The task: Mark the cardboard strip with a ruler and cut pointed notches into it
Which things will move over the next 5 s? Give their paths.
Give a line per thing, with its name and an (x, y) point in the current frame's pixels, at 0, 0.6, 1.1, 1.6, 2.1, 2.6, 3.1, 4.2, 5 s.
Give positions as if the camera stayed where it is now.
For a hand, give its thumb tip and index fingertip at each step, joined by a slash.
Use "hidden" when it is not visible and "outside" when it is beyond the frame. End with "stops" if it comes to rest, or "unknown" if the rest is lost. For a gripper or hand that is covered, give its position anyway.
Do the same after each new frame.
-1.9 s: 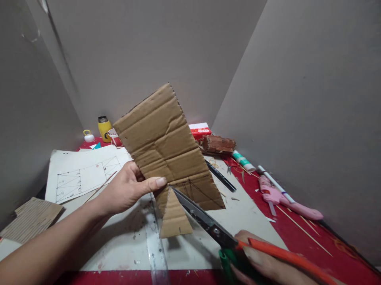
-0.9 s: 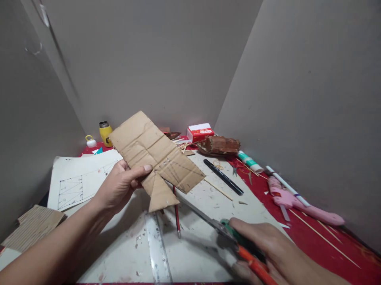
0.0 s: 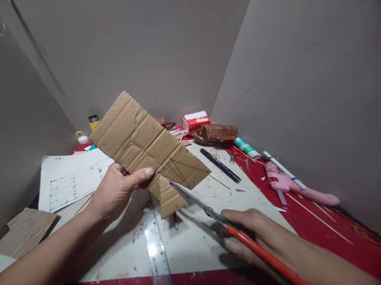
large brown cardboard strip: (146, 149) (154, 154) (158, 158) (159, 158) (161, 157) (161, 157) (145, 146) (180, 182) (118, 131)
scissors with orange and green handles: (215, 216) (217, 219) (221, 222) (225, 225) (226, 227) (226, 227) (220, 213) hidden (203, 210)
small triangular cardboard piece: hidden hidden hidden hidden hidden hidden hidden (203, 237) (213, 241)
left hand: (155, 169)/(154, 167) (164, 176)/(165, 169) (165, 176)/(164, 175) (164, 179)/(165, 165) (164, 179)/(165, 166) (163, 180)/(165, 164) (151, 166)/(152, 162) (189, 200)/(182, 176) (129, 144)/(126, 148)
right hand: (220, 246)/(239, 257) (227, 254)/(240, 262) (231, 256)/(255, 266) (230, 258)/(248, 273) (235, 264)/(260, 269) (236, 266)/(260, 270) (231, 241)/(238, 242) (209, 226)/(187, 222) (214, 243)/(229, 265)

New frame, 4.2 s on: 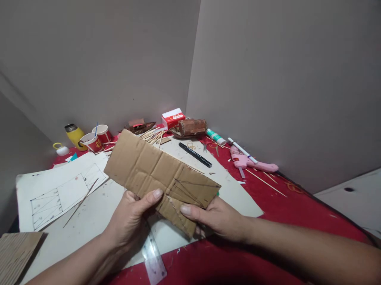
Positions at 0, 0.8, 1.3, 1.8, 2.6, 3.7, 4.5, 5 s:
large brown cardboard strip: (158, 177) (94, 142) (127, 155) (151, 169) (152, 160) (85, 147) (93, 151) (106, 139)
scissors with orange and green handles: hidden (179, 196) (179, 196) (179, 196) (179, 196) (197, 194) (180, 200) (188, 193)
small triangular cardboard piece: (185, 219) (193, 220) (179, 257) (179, 257) (179, 257) (179, 257) (179, 257) hidden
left hand: (164, 190)/(161, 172) (107, 151)/(104, 156) (134, 168)/(137, 165) (162, 191)/(161, 178) (171, 200)/(172, 201) (116, 163)/(115, 159) (131, 168)/(131, 168) (143, 155)/(145, 159)
right hand: (181, 207)/(168, 210) (186, 219)/(202, 235) (194, 215)/(192, 217) (188, 200)/(195, 209) (183, 196)/(183, 208) (204, 216)/(198, 204) (187, 232)/(183, 221) (195, 220)/(188, 219)

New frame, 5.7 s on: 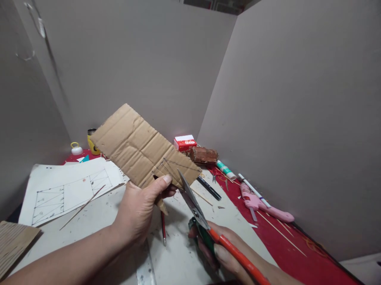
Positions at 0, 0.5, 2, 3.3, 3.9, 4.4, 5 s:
large brown cardboard strip: (141, 151) (142, 153) (144, 150) (143, 150) (147, 153) (147, 154) (149, 159)
left hand: (172, 174)/(171, 172) (172, 175)/(170, 176) (163, 163)/(159, 153) (163, 165)/(159, 156) (167, 171)/(165, 160) (168, 171)/(166, 161) (173, 177)/(170, 178)
right hand: (215, 247)/(198, 249) (214, 246)/(198, 249) (210, 243)/(201, 250) (210, 259)/(210, 264) (207, 242)/(209, 254) unknown

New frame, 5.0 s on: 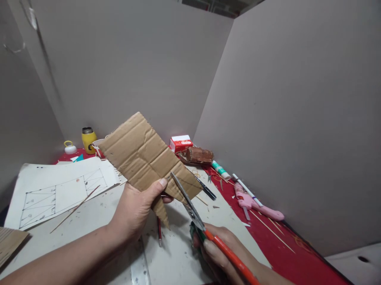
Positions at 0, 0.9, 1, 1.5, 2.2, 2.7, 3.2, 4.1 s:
large brown cardboard strip: (146, 159) (150, 164) (150, 164) (149, 163) (132, 141) (145, 151) (177, 184) (187, 170)
scissors with orange and green handles: (197, 221) (198, 219) (198, 219) (198, 221) (192, 219) (229, 211) (229, 195) (242, 191)
left hand: (170, 178)/(167, 179) (171, 183)/(173, 186) (171, 182)/(172, 186) (172, 183)/(172, 191) (152, 159)/(146, 157) (157, 168)/(152, 164) (192, 212)/(186, 201) (199, 224)/(181, 206)
right hand: (204, 241)/(206, 257) (204, 240)/(202, 255) (204, 238)/(206, 256) (204, 242)/(211, 257) (198, 247)/(206, 249) (210, 225)/(214, 220) (205, 218)/(209, 211) (210, 206)/(215, 200)

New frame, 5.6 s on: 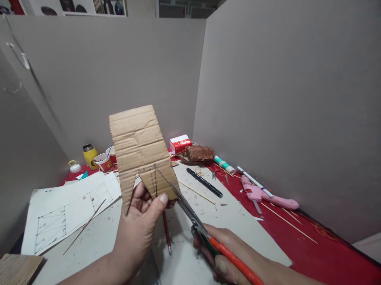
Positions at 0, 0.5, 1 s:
scissors with orange and green handles: (201, 228) (202, 230) (208, 233)
left hand: (166, 191)/(157, 172) (170, 191)/(157, 180) (173, 193)/(165, 182)
right hand: (213, 265)/(200, 257) (214, 261)/(208, 260) (215, 259)/(197, 256)

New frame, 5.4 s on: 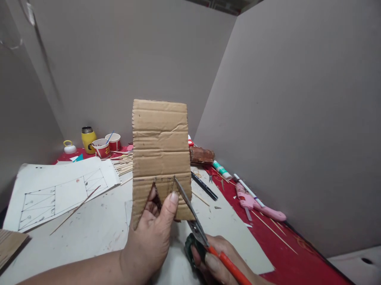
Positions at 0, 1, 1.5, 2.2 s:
large brown cardboard strip: (162, 158) (163, 164) (184, 141) (157, 155)
scissors with orange and green handles: hidden (202, 236) (212, 213) (202, 220)
left hand: (177, 192)/(171, 184) (176, 200)/(175, 198) (182, 205)/(185, 181) (168, 173)/(161, 160)

